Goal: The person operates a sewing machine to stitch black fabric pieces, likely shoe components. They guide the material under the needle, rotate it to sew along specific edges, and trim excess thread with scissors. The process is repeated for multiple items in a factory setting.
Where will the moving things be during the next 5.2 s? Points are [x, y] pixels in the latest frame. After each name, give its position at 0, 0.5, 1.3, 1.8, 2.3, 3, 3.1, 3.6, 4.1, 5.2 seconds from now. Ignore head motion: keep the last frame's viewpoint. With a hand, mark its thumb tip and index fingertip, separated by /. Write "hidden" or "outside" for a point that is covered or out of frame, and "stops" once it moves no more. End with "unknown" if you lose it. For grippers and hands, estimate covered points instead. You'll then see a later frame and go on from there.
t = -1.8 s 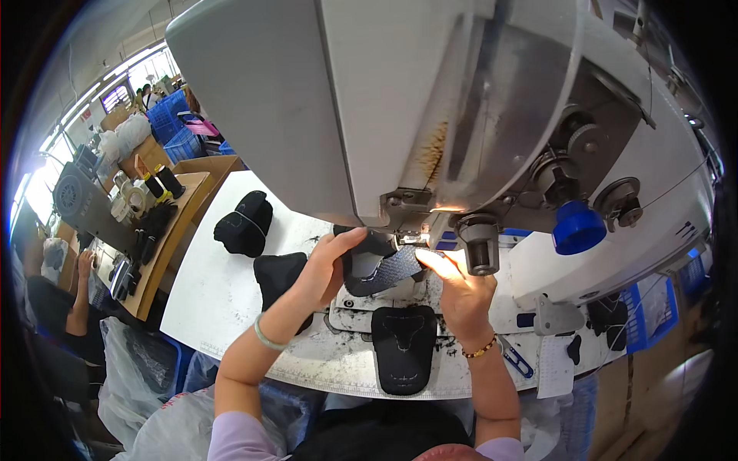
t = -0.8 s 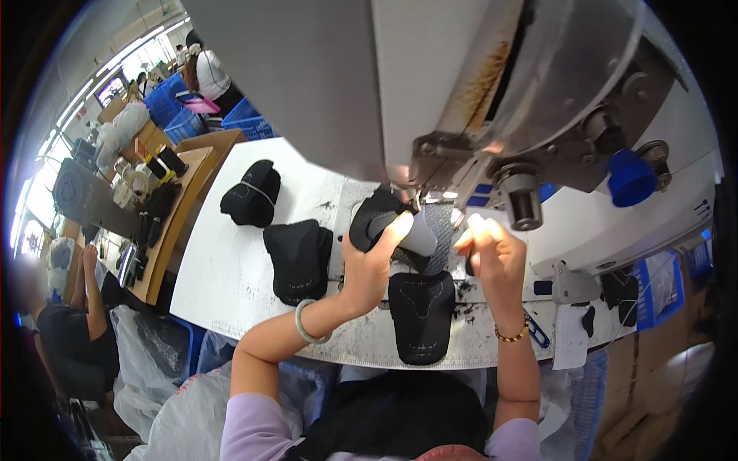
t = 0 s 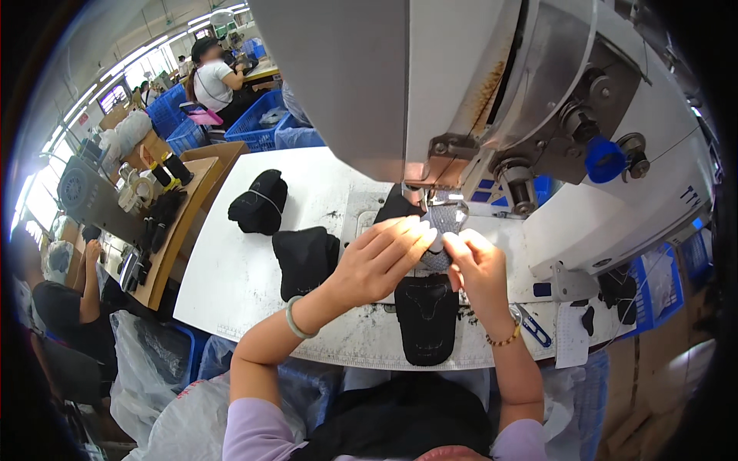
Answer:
black mesh shoe tongue with sewn patch: [424, 226] [430, 238] [413, 228] [418, 226] [424, 223] [399, 229] [391, 228] [418, 246] [424, 249] [411, 224]
left hand: [407, 253]/[427, 233] [408, 253]/[430, 233] [394, 224]/[410, 213] [397, 221]/[407, 211] [387, 235]/[414, 221] [390, 239]/[405, 210] [383, 234]/[399, 207] [394, 255]/[416, 224] [401, 252]/[420, 222] [398, 223]/[406, 211]
right hand: [449, 242]/[452, 251] [456, 249]/[450, 238] [439, 247]/[432, 230] [439, 236]/[438, 217] [433, 251]/[431, 234] [437, 240]/[439, 229] [437, 239]/[437, 229] [430, 266]/[429, 257] [438, 271]/[437, 256] [436, 246]/[429, 226]

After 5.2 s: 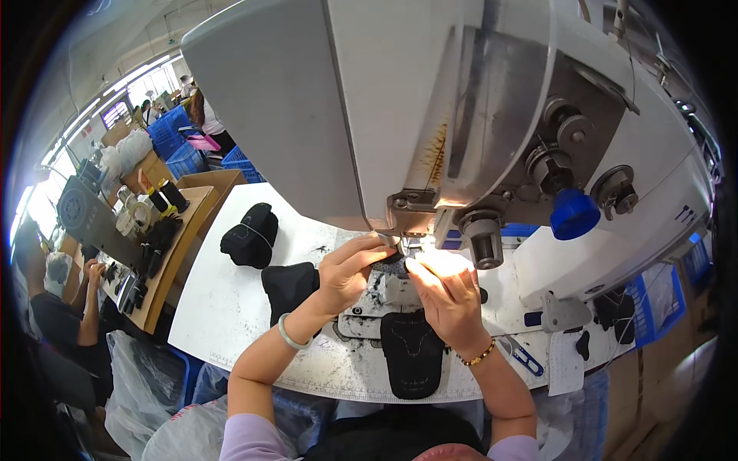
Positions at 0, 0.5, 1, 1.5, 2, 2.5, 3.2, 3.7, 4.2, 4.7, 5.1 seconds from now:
black mesh shoe tongue with sewn patch: [393, 263] [394, 264] [395, 258] [375, 273] [379, 283] [386, 288] [402, 282] [411, 281] [401, 273] [402, 272] [404, 264]
left hand: [382, 261]/[388, 250] [376, 262]/[387, 250] [372, 262]/[379, 249] [376, 246]/[388, 242] [378, 260]/[390, 243] [378, 263]/[388, 250] [391, 274]/[391, 257] [405, 274]/[400, 256] [388, 256]/[391, 249] [384, 249]/[392, 244] [384, 240]/[393, 236]
right hand: [418, 284]/[410, 265] [417, 279]/[415, 263] [416, 276]/[419, 261] [415, 281]/[415, 262] [411, 295]/[401, 281] [421, 296]/[409, 282] [430, 292]/[430, 273] [439, 286]/[440, 266] [445, 288]/[435, 279] [438, 290]/[428, 277] [478, 265]/[475, 256]

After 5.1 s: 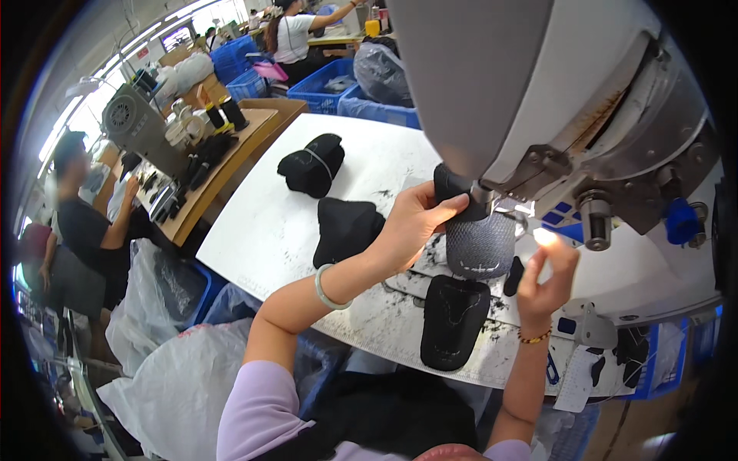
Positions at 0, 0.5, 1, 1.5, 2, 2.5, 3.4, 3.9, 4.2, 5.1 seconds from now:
black mesh shoe tongue with sewn patch: [474, 228] [340, 235] stops
black mesh shoe tongue with chalk outline: [454, 322] [454, 322] [454, 322] [461, 324] [476, 294] [470, 286] [468, 276] [472, 243] [473, 243] [468, 238]
small black three-lobed patch: [514, 275] [514, 275] [516, 274] [528, 290] [479, 283] [470, 270] [469, 262] [477, 223] [476, 223] [470, 218]
left hand: [460, 199]/[468, 197] [322, 222]/[295, 204] [440, 303]/[440, 270] [444, 299]/[444, 279] [471, 279]/[475, 266] [465, 273]/[474, 264] [462, 253]/[472, 246] [458, 198]/[468, 203] [459, 200]/[467, 199] [455, 205]/[466, 197]
right hand: [542, 251]/[543, 241] [556, 234]/[562, 222] [515, 280]/[529, 270] [522, 300]/[522, 289] [487, 285]/[503, 289] [479, 272]/[494, 280] [475, 297]/[467, 296] [478, 262]/[478, 233] [476, 268]/[477, 233] [483, 271]/[474, 230]

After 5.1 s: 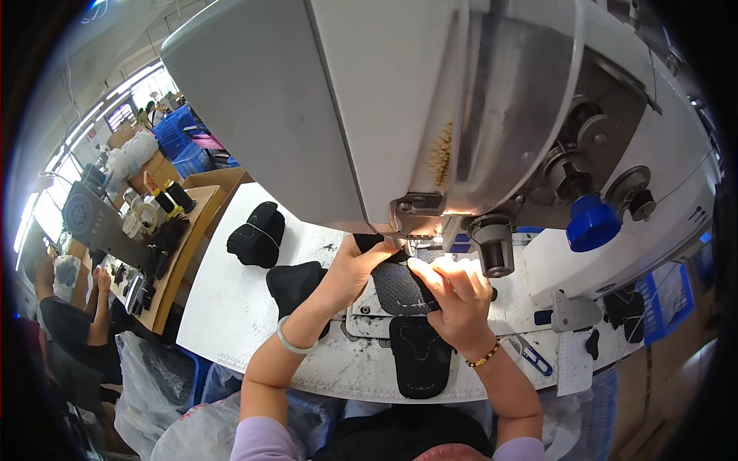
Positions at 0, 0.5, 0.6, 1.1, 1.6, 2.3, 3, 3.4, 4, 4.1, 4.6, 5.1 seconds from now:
black mesh shoe tongue with chalk outline: [399, 280] [403, 275] [403, 272] [403, 269] [406, 264] [397, 266] [391, 277] [397, 271] [403, 270] [397, 271] [414, 266] [417, 273]
small black three-lobed patch: [404, 256] [400, 254] [400, 253] [400, 254] [399, 254] [377, 262] [383, 274] [399, 276] [406, 271] [398, 272] [427, 290] [423, 277]
left hand: [390, 245]/[399, 235] [389, 245]/[395, 229] [390, 244]/[396, 228] [389, 242]/[399, 237] [390, 244]/[401, 242] [394, 255]/[400, 255] [359, 251]/[380, 248] [395, 260]/[397, 250] [396, 259]/[399, 255] [365, 265]/[370, 263] [394, 300]/[416, 278] [395, 295]/[410, 277]
right hand: [435, 299]/[411, 265] [431, 291]/[416, 277] [432, 290]/[415, 275] [429, 289]/[411, 275] [423, 289]/[410, 276] [440, 288]/[424, 273] [455, 278]/[445, 263] [464, 263]/[451, 248] [428, 283]/[446, 279] [428, 281]/[449, 277] [460, 279]/[468, 265] [444, 290]/[438, 284]

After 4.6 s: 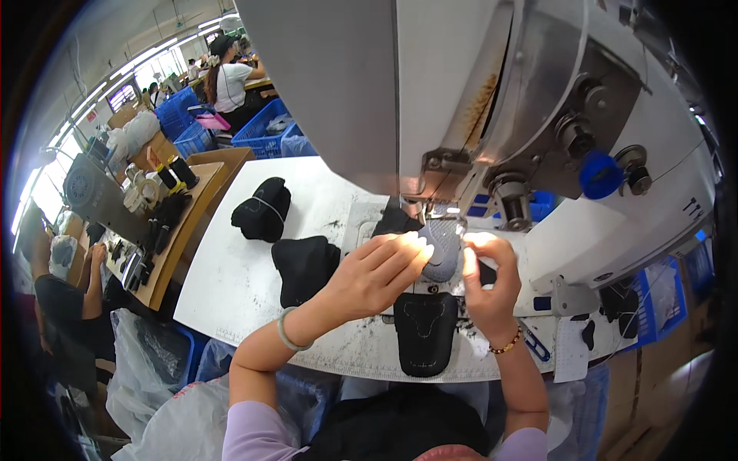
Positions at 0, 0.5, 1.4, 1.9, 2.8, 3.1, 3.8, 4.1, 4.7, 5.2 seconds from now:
black mesh shoe tongue with chalk outline: [424, 239] [426, 247] [415, 238] [419, 236] [425, 237] [394, 241] [422, 266] [423, 261] [416, 248] [409, 236]
small black three-lobed patch: [436, 263] [431, 251] [415, 230] [419, 229] [425, 232] [389, 237] [424, 256] [424, 249] [417, 237] [411, 229]
left hand: [403, 272]/[426, 250] [404, 267]/[421, 248] [394, 235]/[408, 223] [397, 234]/[408, 223] [398, 251]/[418, 233] [391, 249]/[397, 222] [392, 273]/[415, 241] [399, 264]/[414, 235] [396, 245]/[410, 228] [389, 234]/[404, 221]
right hand: [468, 254]/[477, 240] [450, 266]/[446, 259] [433, 255]/[434, 236] [436, 253]/[436, 237] [432, 250]/[436, 233] [431, 247]/[434, 234] [430, 279]/[432, 268] [437, 275]/[435, 264] [436, 261]/[430, 247] [432, 258]/[428, 238]

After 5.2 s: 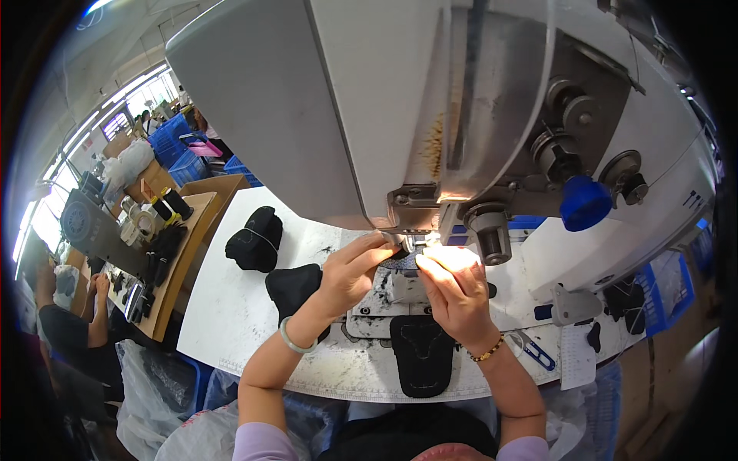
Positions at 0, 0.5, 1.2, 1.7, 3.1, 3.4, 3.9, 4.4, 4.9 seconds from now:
black mesh shoe tongue with chalk outline: [399, 260] [403, 262] [392, 261] [380, 282] [413, 282] [406, 278] [405, 274] [386, 264] [306, 302]
small black three-lobed patch: [400, 254] [403, 254] [395, 255] [388, 272] [400, 269] [395, 258] [398, 254] [380, 244] hidden
left hand: [379, 260]/[393, 246] [379, 268]/[392, 249] [375, 245]/[365, 236] [382, 254]/[397, 237] [407, 271]/[404, 254] [398, 256]/[398, 245] [388, 244]/[395, 237] [361, 230]/[368, 229] [297, 287]/[278, 267]
right hand: [424, 281]/[417, 262] [422, 279]/[420, 262] [421, 275]/[420, 256] [416, 293]/[405, 278] [448, 283]/[443, 266] [455, 286]/[439, 273] [437, 299]/[427, 284] [440, 287]/[436, 276] [512, 339]/[520, 324]

